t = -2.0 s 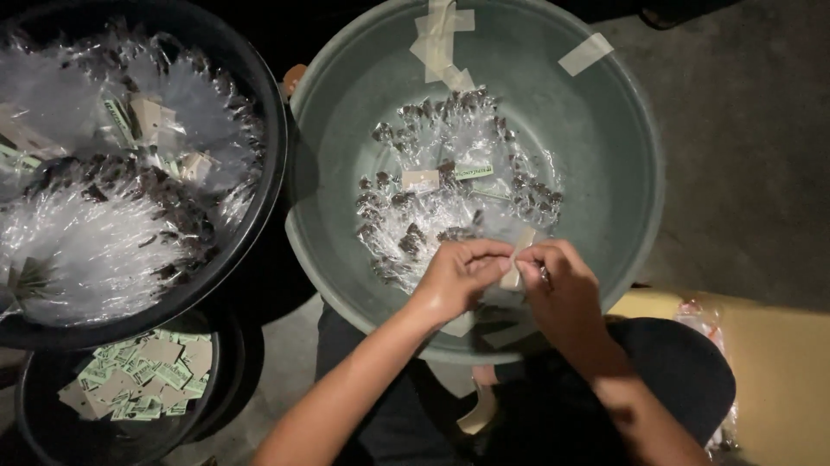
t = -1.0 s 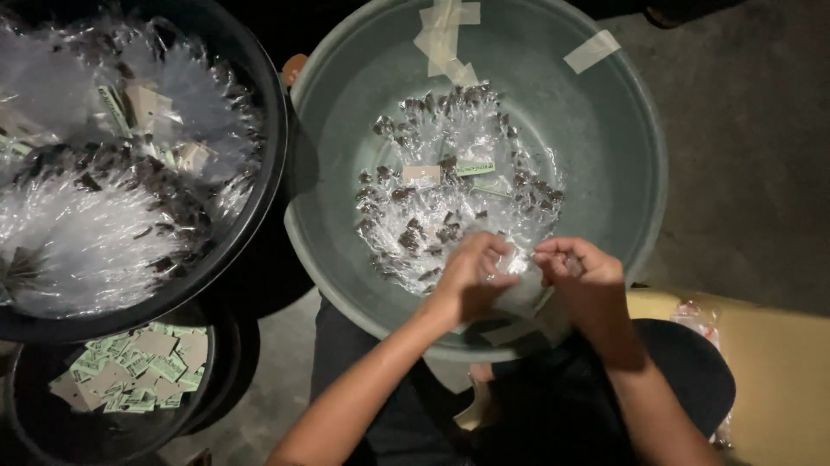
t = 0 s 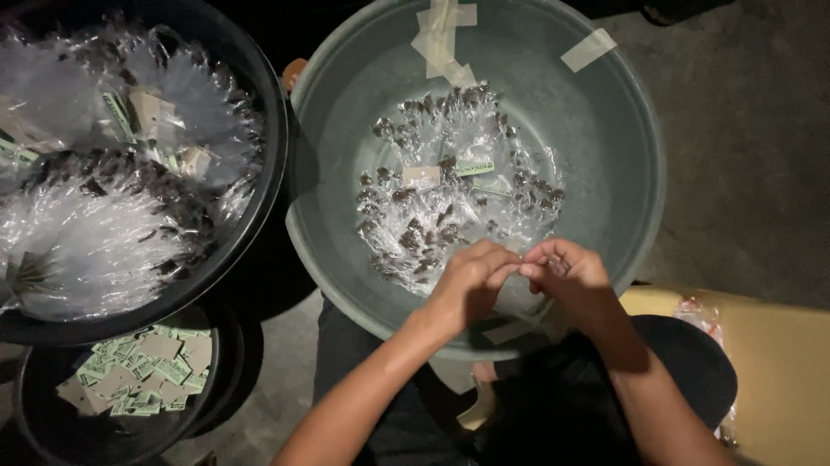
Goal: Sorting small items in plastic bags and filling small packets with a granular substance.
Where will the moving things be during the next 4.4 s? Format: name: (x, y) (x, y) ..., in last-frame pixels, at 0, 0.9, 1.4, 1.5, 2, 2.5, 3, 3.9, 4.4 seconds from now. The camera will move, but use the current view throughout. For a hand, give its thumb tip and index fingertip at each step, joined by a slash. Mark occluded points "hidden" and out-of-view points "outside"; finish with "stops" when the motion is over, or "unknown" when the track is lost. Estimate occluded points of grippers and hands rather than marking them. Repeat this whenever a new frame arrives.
large bunch of labelled clear packets: (516, 287) (507, 278) (516, 284) (517, 284) (520, 274) (518, 277) (510, 268) stops
clear packets with brown card tag: (420, 158) (420, 158) (420, 158) (420, 158) (420, 158) (420, 158) (420, 158) (410, 149) (410, 178)
left hand: (519, 268)/(523, 267) (503, 253)/(503, 245) (516, 254)/(531, 241) (524, 255)/(532, 241) (510, 249)/(522, 246) (526, 256)/(527, 252) (502, 229)/(501, 224) (422, 188)/(425, 179) (420, 209)/(426, 205)
right hand: (523, 270)/(527, 257) (520, 258)/(527, 256) (527, 252)/(534, 251) (526, 253)/(531, 250) (534, 247)/(534, 259) (533, 258)/(538, 249) (534, 258)/(554, 256) (562, 271)/(566, 263) (552, 262)/(552, 254)

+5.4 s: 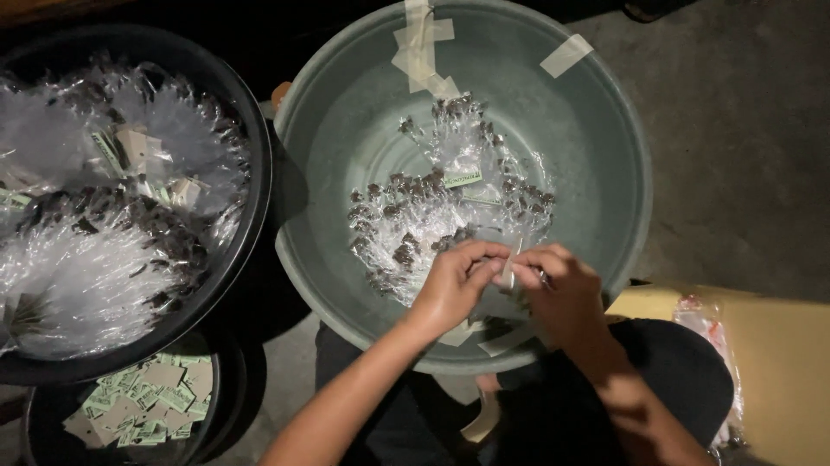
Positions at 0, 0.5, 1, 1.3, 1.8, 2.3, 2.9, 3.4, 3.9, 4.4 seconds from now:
large bunch of labelled clear packets: (499, 295) (503, 289) (493, 265) (491, 260) (492, 289) (508, 286) (497, 257) (500, 276) (484, 265) (499, 290)
clear packets with green card tag: (458, 151) (458, 151) (458, 151) (450, 146) (492, 233) (512, 241) hidden hidden hidden hidden
clear packets with green card tag: (480, 198) (480, 198) (480, 198) (480, 198) (480, 198) (480, 198) (480, 198) (480, 198) (458, 161) (512, 238)
left hand: (499, 264)/(512, 253) (497, 269)/(494, 255) (487, 197)/(490, 197) (439, 191)/(452, 191) (496, 262)/(507, 240) (521, 269)/(534, 252) (475, 287)/(500, 266) (504, 216)/(513, 228) (442, 180)/(458, 172) (504, 260)/(517, 235)
right hand: (516, 265)/(518, 261) (516, 280)/(521, 268) (557, 259)/(557, 263) (556, 255)/(553, 259) (524, 257)/(526, 256) (524, 265)/(529, 261) (516, 297)/(514, 297) (550, 281)/(546, 270) (543, 273)/(542, 264) (525, 251)/(529, 246)

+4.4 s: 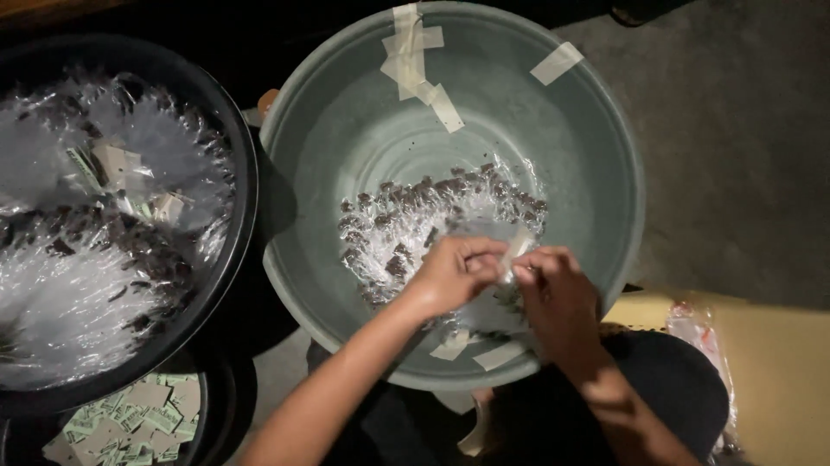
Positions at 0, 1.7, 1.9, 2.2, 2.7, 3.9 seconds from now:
large bunch of labelled clear packets: (493, 306) (627, 312) (604, 308) (552, 300) (496, 336) (489, 311)
clear packets with card tag: (421, 252) (429, 276) (417, 273) (399, 256) (484, 297) hidden
left hand: (497, 275)/(511, 249) (464, 308)/(469, 306) (431, 297)/(447, 291) (383, 234)/(391, 231) (481, 304)/(492, 280) (540, 317)/(548, 312)
right hand: (519, 265)/(522, 259) (817, 345)/(808, 349) unknown

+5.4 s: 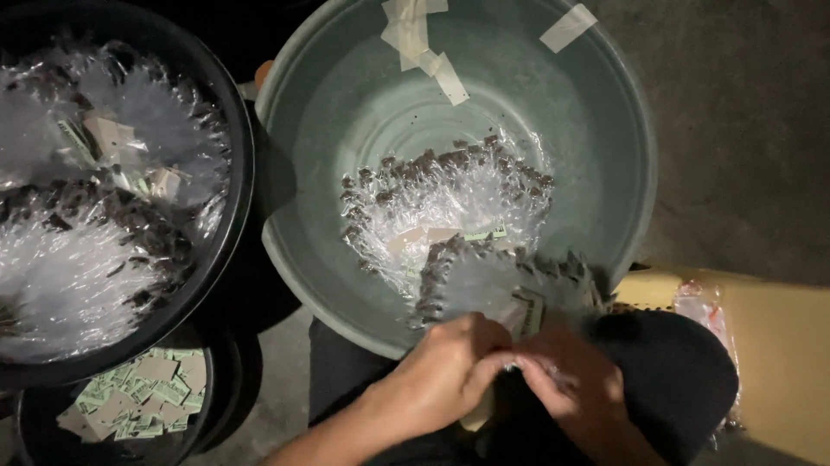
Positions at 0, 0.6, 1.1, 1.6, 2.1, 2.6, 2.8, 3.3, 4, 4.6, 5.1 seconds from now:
large bunch of labelled clear packets: (503, 290) (524, 293) (507, 283) (506, 294) (503, 290) (503, 281) (526, 285) (539, 254) (509, 278) (479, 310) (437, 320)
clear packets with card tag: (477, 217) (473, 196) (440, 219) (493, 257) hidden hidden hidden hidden hidden hidden hidden
clear packets with card tag: hidden hidden hidden (410, 227) (410, 227) (410, 227) (410, 227) (429, 223) (436, 258) hidden hidden
left hand: (510, 359)/(501, 352) (471, 238)/(481, 232) (435, 195)/(444, 193) (491, 258)/(497, 242) (505, 266)/(506, 260) (545, 263)/(541, 258) (529, 239)/(525, 229) (432, 248)/(451, 240) (440, 238)/(442, 224) (457, 258)/(460, 250) (464, 306)/(454, 243)
right hand: (530, 361)/(517, 351) (593, 319)/(601, 301) (552, 282)/(554, 272) (511, 263)/(515, 259) (506, 260)/(507, 249) (555, 265)/(549, 251) (609, 264)/(615, 260) (681, 248)/(674, 254) (495, 250)/(499, 246) (459, 265)/(456, 256) (497, 240)/(493, 235)

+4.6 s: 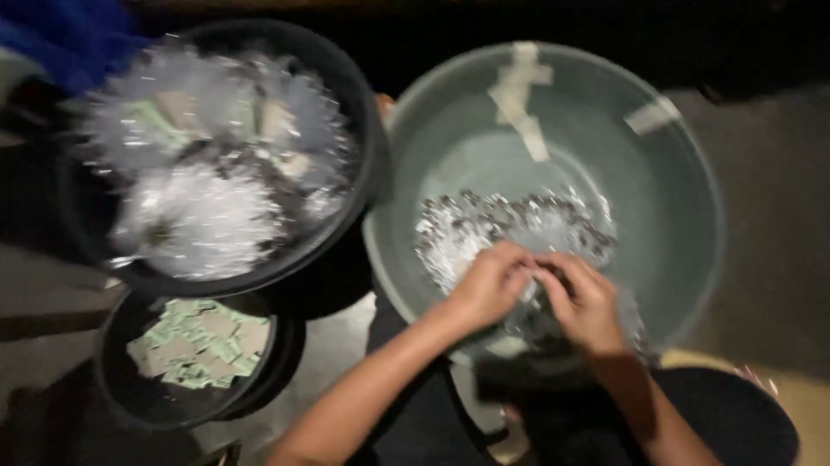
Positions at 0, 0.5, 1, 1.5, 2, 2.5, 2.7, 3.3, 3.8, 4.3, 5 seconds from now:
large bunch of labelled clear packets: (545, 317) (518, 308) (507, 314) (503, 297) (503, 295) (514, 302) (512, 288) (508, 279) (507, 288) (504, 291) (504, 295)
left hand: (531, 270)/(535, 264) (557, 287)/(549, 243) (534, 272)/(540, 270) (550, 283)/(552, 287) (534, 259)/(538, 263) (540, 276)/(546, 271) (528, 284)/(542, 277) (531, 283)/(550, 266) (523, 262)/(522, 272) (532, 285)/(536, 269) (537, 289)/(544, 278)
right hand: (536, 272)/(535, 264) (576, 256)/(572, 252) (549, 244)/(549, 236) (562, 234)/(558, 218) (535, 277)/(544, 265) (546, 268)/(546, 265) (561, 261)/(576, 253) (549, 283)/(552, 278) (542, 279)/(548, 275) (541, 285)/(538, 282) (546, 294)/(543, 284)

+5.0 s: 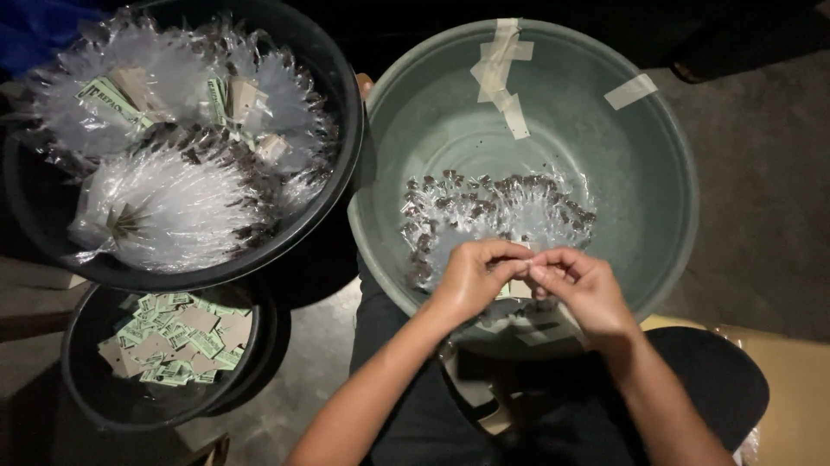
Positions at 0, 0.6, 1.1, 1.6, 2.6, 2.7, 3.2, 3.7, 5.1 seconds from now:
large bunch of labelled clear packets: (493, 274) (491, 274) (510, 243) (421, 202) (261, 129) stops
small bunch of clear packets: (545, 214) (545, 214) (545, 214) (545, 214) (548, 174) (537, 172) (505, 180) (520, 201) (451, 169)
left hand: (526, 266)/(533, 255) (521, 271)/(516, 273) (492, 146)/(502, 168) unknown
right hand: (534, 271)/(531, 262) (537, 267)/(532, 258) (592, 252)/(592, 238) (579, 270)/(581, 263) (559, 197)/(563, 199) (546, 195)/(550, 196) (553, 267)/(553, 268) (513, 220)/(517, 212) (511, 250)/(507, 249)

